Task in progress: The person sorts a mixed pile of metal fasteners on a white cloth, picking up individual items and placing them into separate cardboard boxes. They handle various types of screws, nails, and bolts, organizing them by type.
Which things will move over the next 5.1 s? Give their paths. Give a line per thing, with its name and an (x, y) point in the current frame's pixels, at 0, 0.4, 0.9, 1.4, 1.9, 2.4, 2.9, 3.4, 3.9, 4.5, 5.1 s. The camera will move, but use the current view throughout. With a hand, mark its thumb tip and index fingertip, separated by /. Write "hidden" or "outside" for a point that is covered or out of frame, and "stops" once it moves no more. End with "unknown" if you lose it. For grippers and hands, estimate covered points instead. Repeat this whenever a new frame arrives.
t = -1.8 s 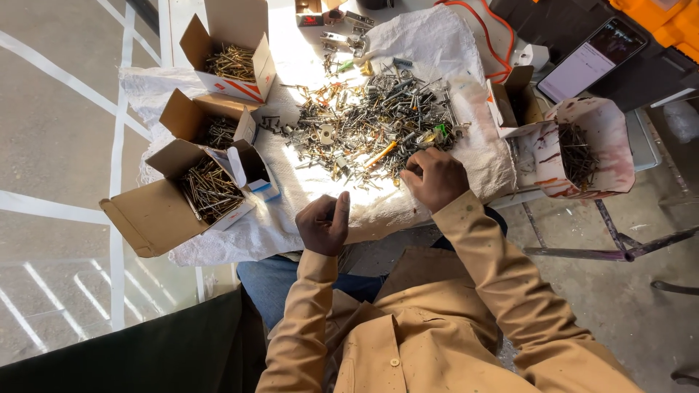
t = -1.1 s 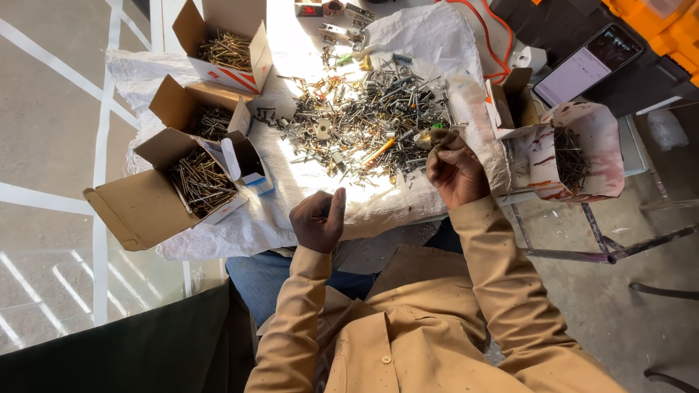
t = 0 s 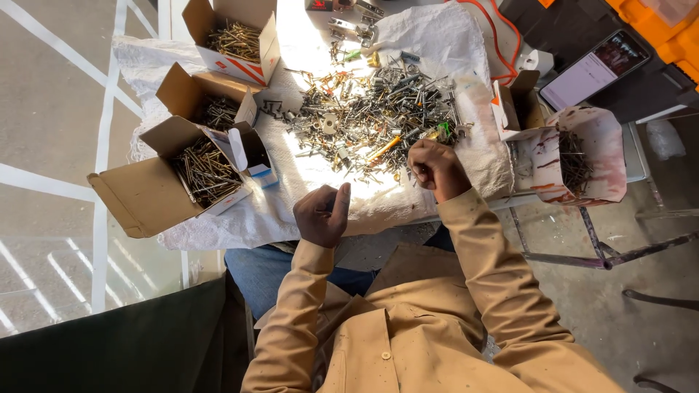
left hand: (345, 185)/(340, 208) (346, 186)/(341, 208) (347, 185)/(342, 209) (326, 204)/(337, 192) (334, 250)/(340, 229) (369, 215)/(385, 232) (364, 216)/(376, 240) stops
right hand: (412, 159)/(413, 165) (387, 173)/(386, 169) (432, 143)/(411, 143) (403, 172)/(396, 172) (337, 250)/(340, 243) (398, 188)/(397, 190) (427, 160)/(425, 149) (425, 161)/(424, 154) (435, 154)/(435, 151) (443, 154)/(444, 149) (422, 159)/(423, 154)

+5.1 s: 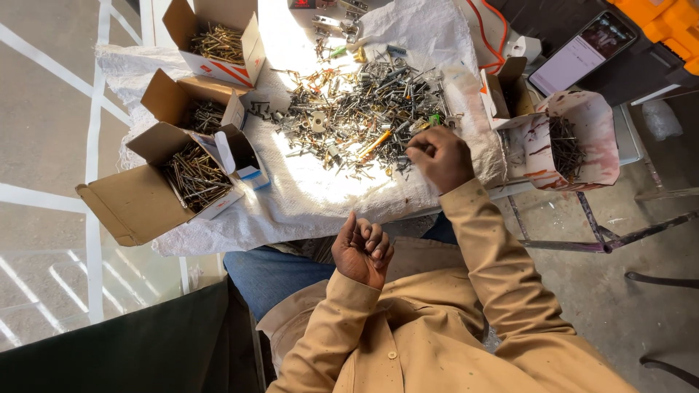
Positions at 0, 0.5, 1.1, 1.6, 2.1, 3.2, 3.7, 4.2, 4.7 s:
left hand: (352, 213)/(365, 234) (351, 214)/(376, 221) (355, 212)/(369, 235) (351, 213)/(369, 234) (351, 213)/(369, 232) (349, 212)/(365, 235) (348, 213)/(357, 245) (338, 215)/(363, 233) (323, 219)/(352, 209)
right hand: (411, 150)/(411, 146) (382, 210)/(381, 202) (418, 146)/(413, 137) (414, 147)/(412, 142) (424, 137)/(421, 137) (413, 155)/(409, 157) (341, 168)/(341, 163) (331, 156)/(338, 155) (357, 196)/(353, 186)

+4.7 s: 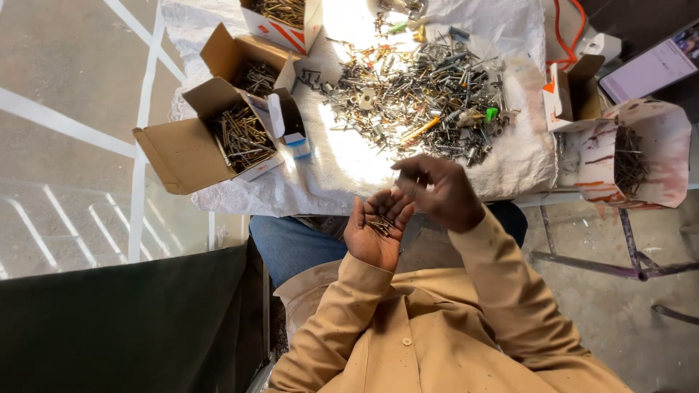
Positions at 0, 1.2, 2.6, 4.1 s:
handful of brass-colored screws: (379, 225) (405, 260) hidden hidden
left hand: (356, 199)/(386, 193) (415, 213)/(437, 228) (363, 150)/(372, 171) (363, 151)/(372, 174)
right hand: (398, 179)/(396, 169) (407, 231)/(398, 245) (444, 110)/(463, 94) (465, 128)/(472, 123)

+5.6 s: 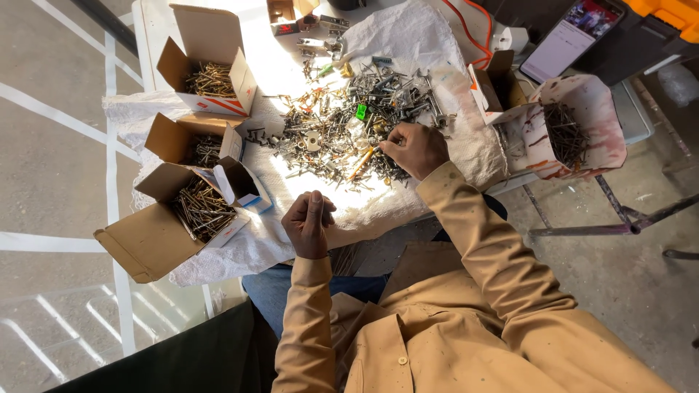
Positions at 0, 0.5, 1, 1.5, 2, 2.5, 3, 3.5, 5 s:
left hand: (316, 192)/(332, 209) (323, 203)/(345, 194) (333, 207)/(358, 202) (336, 204)/(359, 189) (333, 205)/(358, 189) (334, 204)/(359, 188) (334, 204)/(359, 189) (358, 203)/(361, 190) (351, 200)/(353, 185)
right hand: (382, 145)/(389, 147) (372, 181)/(369, 174) (397, 153)/(400, 145) (380, 166)/(377, 164) (389, 164)/(390, 159) (397, 155)/(398, 146) (386, 167)/(388, 163) (388, 169)/(390, 165) (408, 155)/(407, 149)

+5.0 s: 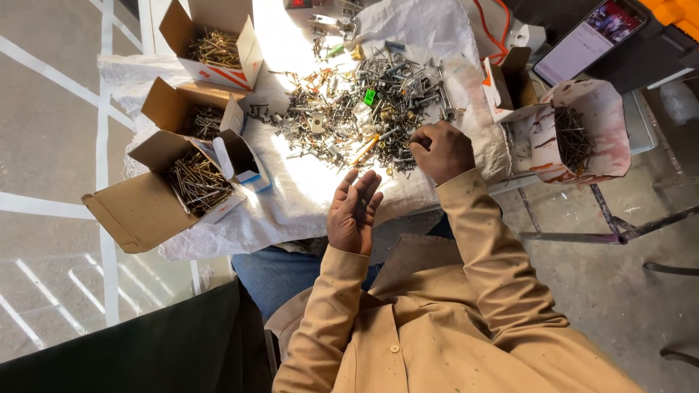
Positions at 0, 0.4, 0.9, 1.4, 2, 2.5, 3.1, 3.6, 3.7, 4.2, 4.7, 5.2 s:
left hand: (353, 188)/(355, 172) (353, 187)/(356, 172) (352, 189)/(357, 174) (366, 193)/(359, 175) (368, 194)/(361, 176) (359, 189)/(361, 175) (348, 186)/(358, 170) stops
right hand: (414, 147)/(413, 141) (412, 146)/(410, 142) (416, 134)/(415, 130) (399, 139)/(403, 134) (401, 136)/(400, 132) (397, 137)/(397, 136) (371, 179)/(366, 171) (368, 196)/(374, 190) (378, 178)/(378, 180) (396, 155)/(395, 147) (410, 136)/(411, 130) (409, 137)/(412, 127)

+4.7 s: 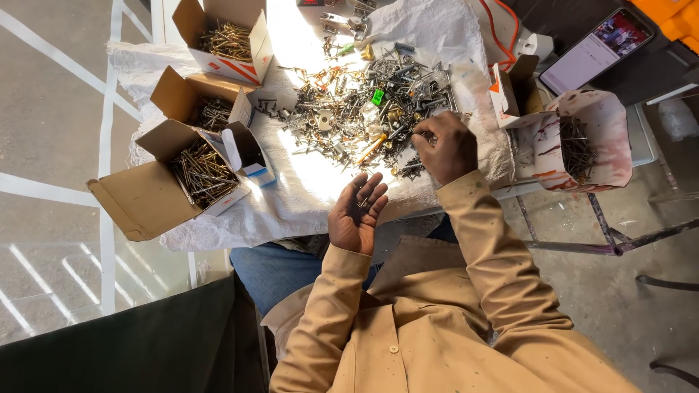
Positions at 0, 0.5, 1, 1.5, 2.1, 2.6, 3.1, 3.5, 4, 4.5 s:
left hand: (348, 188)/(364, 177) (349, 188)/(365, 177) (348, 189)/(364, 178) (350, 185)/(364, 174) (353, 186)/(365, 177) (353, 186)/(365, 176) (344, 186)/(361, 175) (352, 193)/(380, 180) (453, 218)/(466, 211) (348, 159)/(354, 177)
right hand: (415, 137)/(417, 132) (414, 138)/(418, 128) (409, 139)/(409, 133) (385, 167)/(382, 164) (417, 130)/(419, 124) (427, 122)/(425, 120) (366, 185)/(369, 174) (414, 183)/(403, 192) (420, 195)/(410, 202) (584, 94)/(564, 102)

